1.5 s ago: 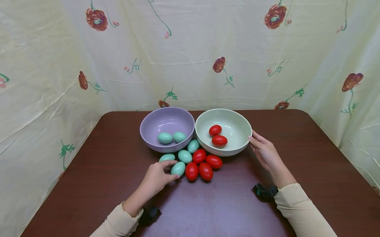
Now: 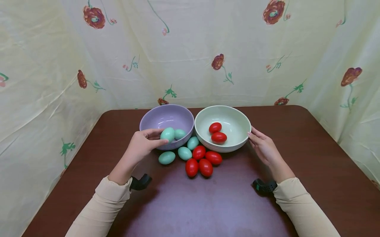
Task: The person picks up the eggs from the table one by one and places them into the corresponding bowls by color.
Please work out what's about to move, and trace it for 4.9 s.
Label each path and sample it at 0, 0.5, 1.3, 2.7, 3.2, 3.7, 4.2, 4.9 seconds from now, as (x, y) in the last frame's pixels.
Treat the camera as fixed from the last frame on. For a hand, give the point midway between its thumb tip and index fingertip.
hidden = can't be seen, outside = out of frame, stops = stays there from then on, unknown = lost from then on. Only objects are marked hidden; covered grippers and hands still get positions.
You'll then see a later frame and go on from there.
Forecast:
mint green egg: (167, 135) (165, 125) (164, 119) (169, 128) stops
left hand: (166, 137) (162, 125) (163, 118) (168, 127) (165, 121) (160, 128) (156, 143) (163, 154)

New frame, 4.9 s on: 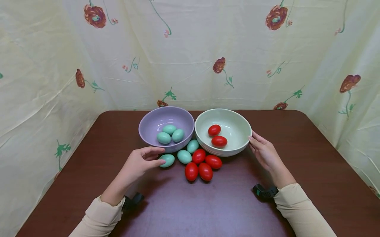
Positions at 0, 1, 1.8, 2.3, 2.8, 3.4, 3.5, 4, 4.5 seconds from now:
mint green egg: (166, 161) (166, 161) (166, 161) (168, 164) (169, 165) (170, 165) (170, 164) (169, 157) (164, 143)
left hand: (163, 157) (164, 160) (164, 162) (166, 163) (168, 164) (169, 166) (169, 165) (168, 158) (162, 144)

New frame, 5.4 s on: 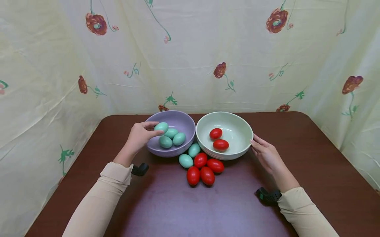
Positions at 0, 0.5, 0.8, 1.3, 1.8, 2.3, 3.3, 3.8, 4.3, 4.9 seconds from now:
left hand: (160, 128) (161, 123) (161, 123) (163, 124) (163, 126) (163, 128) (162, 127) (172, 125) (185, 147) (190, 162)

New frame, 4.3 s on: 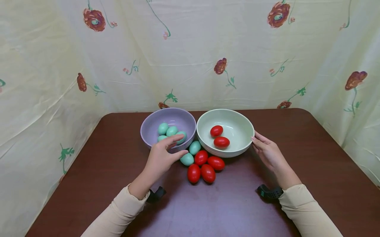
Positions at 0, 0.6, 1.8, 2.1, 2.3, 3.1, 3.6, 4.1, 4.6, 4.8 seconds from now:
red egg: (194, 174) (194, 174) (194, 174) (194, 173) (195, 174) (194, 170) (204, 146) (213, 132) (222, 128) (226, 129)
left hand: (185, 144) (191, 159) (196, 170) (197, 171) (197, 172) (197, 170) (207, 145) (216, 131) (224, 126) (228, 126)

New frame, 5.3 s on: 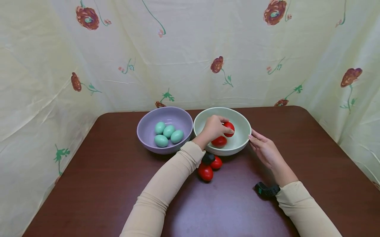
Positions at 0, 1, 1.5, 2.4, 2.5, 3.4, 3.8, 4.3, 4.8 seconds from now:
left hand: (231, 126) (231, 132) (230, 134) (218, 132) (216, 135) (213, 160) (212, 164) stops

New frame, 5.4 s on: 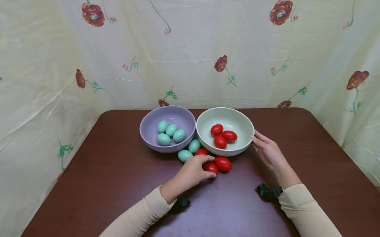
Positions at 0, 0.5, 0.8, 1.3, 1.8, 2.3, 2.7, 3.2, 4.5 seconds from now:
red egg: (211, 170) (212, 171) (212, 172) (212, 173) (215, 165) (214, 147) (215, 136) (216, 125) (213, 130)
left hand: (216, 168) (214, 170) (215, 172) (215, 173) (215, 164) (215, 147) (217, 135) (218, 123) (216, 130)

